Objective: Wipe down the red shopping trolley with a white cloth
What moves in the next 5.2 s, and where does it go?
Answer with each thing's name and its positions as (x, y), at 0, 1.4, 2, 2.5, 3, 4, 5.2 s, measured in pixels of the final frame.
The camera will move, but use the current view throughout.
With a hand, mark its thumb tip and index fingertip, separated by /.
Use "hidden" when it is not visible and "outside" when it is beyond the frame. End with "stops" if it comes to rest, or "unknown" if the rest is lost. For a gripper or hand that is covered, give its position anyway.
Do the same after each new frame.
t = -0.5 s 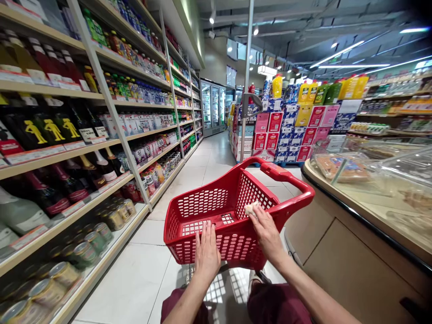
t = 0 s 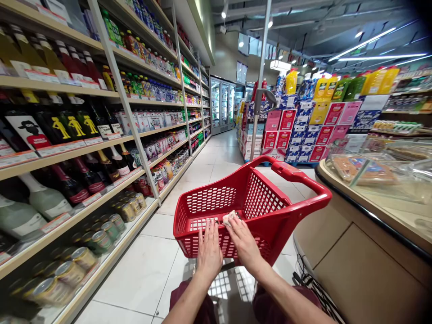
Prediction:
white cloth: (229, 218) (206, 230) (205, 230) (174, 235) (200, 231) (227, 221) (275, 207)
left hand: (215, 246)/(215, 224) (209, 238)/(210, 224) (201, 241)/(203, 227) (180, 243)/(184, 227) (199, 240)/(200, 225) (229, 235)/(230, 220) (236, 242)/(239, 221)
right hand: (243, 232)/(232, 220) (250, 234)/(243, 223) (244, 234)/(237, 225) (244, 234)/(237, 223) (247, 235)/(240, 223) (237, 242)/(227, 227) (298, 217)/(286, 207)

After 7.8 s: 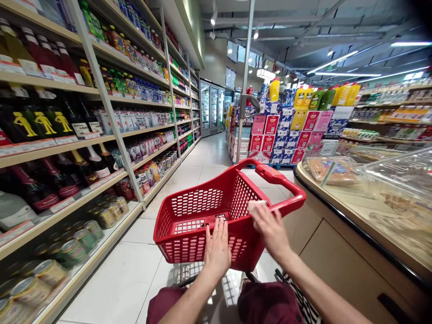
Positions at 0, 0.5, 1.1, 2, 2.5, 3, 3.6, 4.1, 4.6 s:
red shopping trolley: (220, 217) (221, 220) (222, 219) (221, 221) (223, 223) (225, 224) (224, 225) (225, 226) (221, 224)
white cloth: (257, 207) (249, 208) (221, 221) (269, 202) (217, 222) (178, 235) (164, 258) (196, 241) (222, 241)
left hand: (224, 244)/(226, 222) (214, 247)/(214, 225) (202, 251)/(201, 228) (201, 250)/(199, 228) (184, 258)/(183, 234) (159, 267)/(158, 242) (151, 266)/(149, 243) (175, 264)/(175, 237) (209, 256)/(211, 231)
right hand: (263, 218)/(254, 207) (253, 224)/(243, 212) (235, 231)/(226, 221) (266, 220)/(257, 206) (225, 233)/(216, 220) (183, 247)/(175, 236) (170, 276)/(162, 269) (201, 262)/(191, 254) (229, 255)/(220, 247)

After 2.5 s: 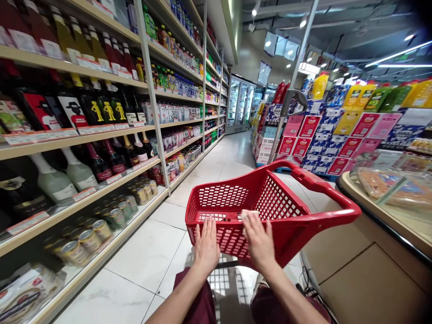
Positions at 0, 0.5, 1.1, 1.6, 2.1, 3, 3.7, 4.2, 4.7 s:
red shopping trolley: (253, 218) (254, 219) (252, 221) (256, 221) (252, 218) (254, 212) (245, 214) (248, 210) (261, 216)
white cloth: (248, 215) (209, 219) (194, 237) (226, 229) (251, 235) (356, 202) (307, 193) (258, 217) (270, 234)
left hand: (212, 242)/(213, 220) (189, 243)/(190, 222) (183, 241)/(182, 221) (204, 244)/(206, 220) (237, 245)/(241, 223) (254, 234)/(259, 213) (239, 221)/(237, 225) (247, 257)/(243, 237) (247, 251)/(247, 234)
right hand: (256, 227)/(247, 213) (213, 231)/(207, 220) (199, 254)/(192, 246) (230, 249)/(220, 239) (257, 250)/(248, 240) (344, 227)/(337, 211) (299, 204)/(291, 198) (265, 225)/(256, 219) (281, 251)/(270, 235)

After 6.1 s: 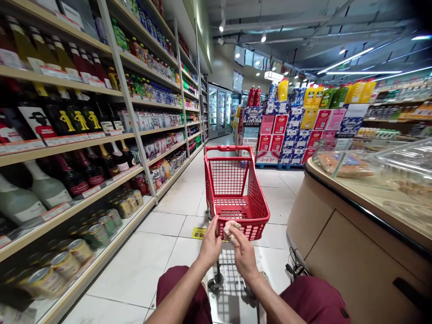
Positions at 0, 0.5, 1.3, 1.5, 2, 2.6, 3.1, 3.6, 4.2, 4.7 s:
red shopping trolley: (234, 200) (233, 194) (227, 187) (225, 190) (224, 190) (233, 202) (237, 203) (238, 206) (239, 205) (246, 196)
white cloth: (231, 229) (231, 237) (225, 208) (224, 218) (240, 220) (251, 244) (243, 227) (236, 229) (261, 224) (247, 218)
left hand: (220, 237)/(220, 216) (231, 230)/(236, 235) (208, 219)/(214, 207) (208, 216)/(215, 209) (224, 211)/(224, 218) (225, 222)/(227, 230) (218, 229)/(220, 218) (219, 226)/(222, 222) (221, 225)/(224, 222) (231, 226)/(229, 223)
right hand: (233, 240)/(227, 228) (237, 244)/(232, 233) (227, 225)/(218, 219) (224, 227)/(216, 225) (239, 233)/(231, 228) (254, 253)/(245, 246) (242, 235)/(235, 224) (243, 234)/(233, 220) (255, 233)/(250, 221) (252, 231)/(248, 218)

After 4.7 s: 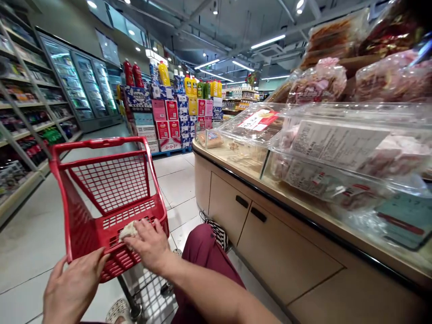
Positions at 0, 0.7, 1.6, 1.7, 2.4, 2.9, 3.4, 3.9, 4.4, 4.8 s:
red shopping trolley: (115, 209) (111, 217) (115, 212) (114, 214) (113, 217) (111, 217) (111, 216) (115, 217) (112, 218) (111, 221)
white cloth: (129, 231) (140, 235) (139, 244) (97, 263) (160, 233) (164, 231) (158, 234) (123, 252) (98, 267) (108, 263)
left hand: (103, 259)/(104, 254) (89, 282)/(104, 254) (125, 252)/(131, 234) (103, 261)/(109, 244) (153, 239)/(156, 226) (160, 234)/(163, 222) (153, 239)/(154, 226) (132, 253)/(135, 237) (114, 266)/(116, 248) (121, 264)/(120, 248)
right hand: (139, 242)/(131, 231) (145, 244)/(135, 237) (159, 238)/(149, 222) (163, 233)/(155, 218) (167, 228)/(167, 209) (169, 229)/(168, 214) (170, 226)/(169, 212) (161, 227)/(158, 214) (158, 230)/(155, 217) (156, 235)/(153, 220)

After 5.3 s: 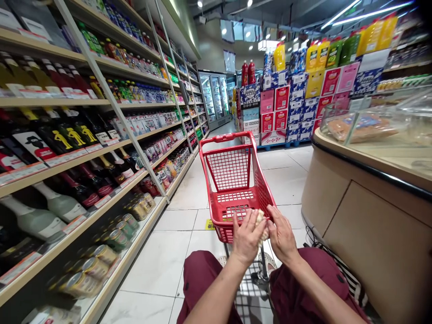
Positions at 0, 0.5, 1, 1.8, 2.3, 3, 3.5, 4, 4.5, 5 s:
white cloth: (261, 224) (247, 227) (235, 224) (266, 212) (246, 218) (250, 216) (247, 217) (267, 214) (245, 216) (264, 214)
left hand: (256, 230)/(258, 218) (242, 232)/(244, 220) (229, 233)/(231, 216) (225, 238)/(227, 217) stops
right hand: (271, 223)/(268, 207) (269, 226)/(267, 210) (238, 227)/(231, 215) (263, 223)/(254, 211) (260, 230)/(246, 217) (263, 230)/(252, 216) (260, 230)/(250, 217) (269, 227)/(260, 212) (262, 229)/(250, 215) (262, 226)/(253, 212)

